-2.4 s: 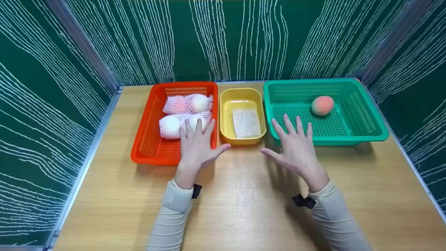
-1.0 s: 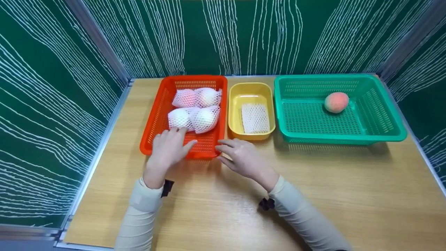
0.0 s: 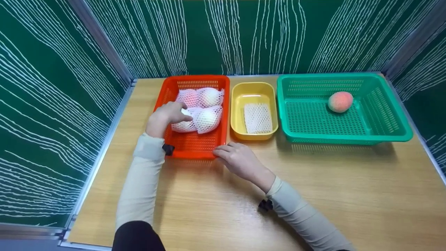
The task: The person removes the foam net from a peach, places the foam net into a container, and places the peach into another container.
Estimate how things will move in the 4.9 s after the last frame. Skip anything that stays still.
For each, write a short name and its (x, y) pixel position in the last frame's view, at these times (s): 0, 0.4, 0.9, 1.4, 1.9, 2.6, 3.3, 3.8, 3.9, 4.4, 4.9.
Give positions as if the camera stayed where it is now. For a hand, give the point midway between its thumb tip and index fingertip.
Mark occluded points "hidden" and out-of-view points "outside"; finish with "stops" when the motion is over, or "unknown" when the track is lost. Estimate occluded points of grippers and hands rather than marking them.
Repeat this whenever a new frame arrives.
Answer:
peach: (183, 120) (183, 120) (183, 119) (185, 119) (182, 111) (182, 105) (217, 123) (240, 145) (244, 148) (257, 161) (256, 161)
white foam net: (184, 121) (184, 121) (185, 119) (189, 119) (185, 112) (186, 105) (225, 123) (248, 146) (252, 149) (265, 162) (263, 163)
left hand: (198, 114) (198, 113) (196, 117) (197, 119) (189, 109) (191, 106) (229, 121) (250, 143) (254, 148) (267, 159) (266, 160)
right hand: (223, 154) (223, 154) (223, 155) (223, 155) (223, 154) (223, 155) (251, 163) (283, 164) (286, 164) (296, 164) (294, 163)

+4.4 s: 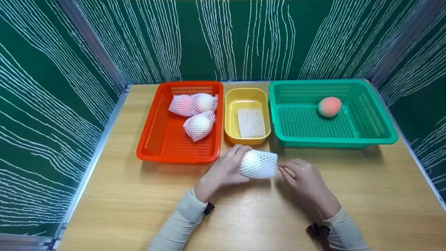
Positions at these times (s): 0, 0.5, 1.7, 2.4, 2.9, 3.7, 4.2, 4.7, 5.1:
peach: (251, 164) (249, 164) (246, 158) (247, 158) (250, 161) (252, 169) (257, 171) (261, 169) (266, 169)
white foam net: (259, 165) (256, 166) (252, 159) (254, 159) (257, 162) (259, 169) (261, 170) (263, 170) (266, 170)
left hand: (260, 162) (259, 164) (251, 160) (258, 158) (258, 160) (263, 167) stops
right hand: (288, 167) (286, 166) (287, 165) (284, 165) (284, 162) (273, 169) (270, 170) (273, 169) (276, 167)

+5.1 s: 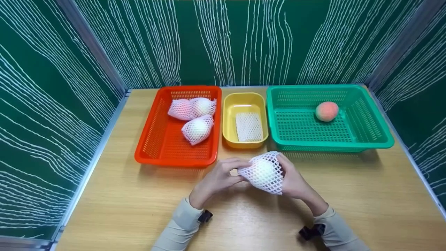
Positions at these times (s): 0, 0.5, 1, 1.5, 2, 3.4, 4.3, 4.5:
peach: (263, 172) (266, 172) (273, 172) (283, 171) (287, 170) (290, 96) (281, 106) (281, 108)
white foam net: (263, 173) (263, 172) (263, 172) (259, 173) (255, 174) (255, 179) stops
left hand: (260, 170) (256, 171) (253, 170) (250, 172) (247, 173) stops
right hand: (273, 171) (275, 170) (282, 171) (287, 172) (295, 169) (298, 94) (288, 106) (288, 106)

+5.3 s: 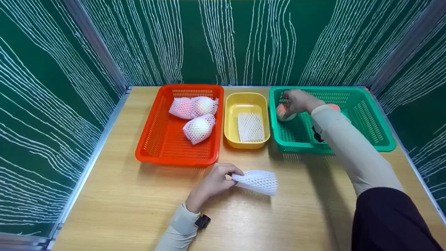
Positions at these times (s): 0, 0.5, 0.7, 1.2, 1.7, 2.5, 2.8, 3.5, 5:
white foam net: (257, 181) (257, 182) (257, 181) (257, 177) (255, 146) (248, 114) (248, 122) (248, 125) (247, 126)
left hand: (249, 176) (250, 177) (250, 177) (251, 176) (252, 156) (254, 120) (254, 126) (266, 139) (254, 147)
right hand: (291, 106) (302, 99) (304, 102) (298, 125) (293, 133) (283, 141) (284, 144) (283, 145) (278, 157)

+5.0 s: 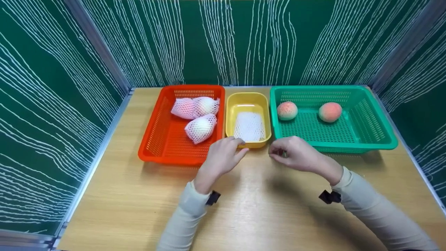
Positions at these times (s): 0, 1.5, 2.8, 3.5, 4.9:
peach in white foam net: (201, 128) (201, 128) (203, 126) (202, 122) (250, 168)
left hand: (255, 146) (212, 116) (215, 125) (214, 122) (260, 167)
right hand: (278, 155) (219, 159) (220, 161) (224, 160) (278, 161)

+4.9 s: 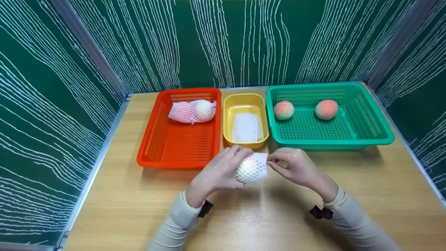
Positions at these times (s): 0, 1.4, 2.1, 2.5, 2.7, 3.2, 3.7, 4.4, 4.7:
left hand: (258, 168) (261, 177) (251, 170) (252, 170) (255, 169) (259, 171) (258, 169) (259, 170) (261, 173)
right hand: (276, 161) (281, 172) (279, 172) (278, 173) (279, 174) (277, 176) (275, 173) (270, 167) (267, 170)

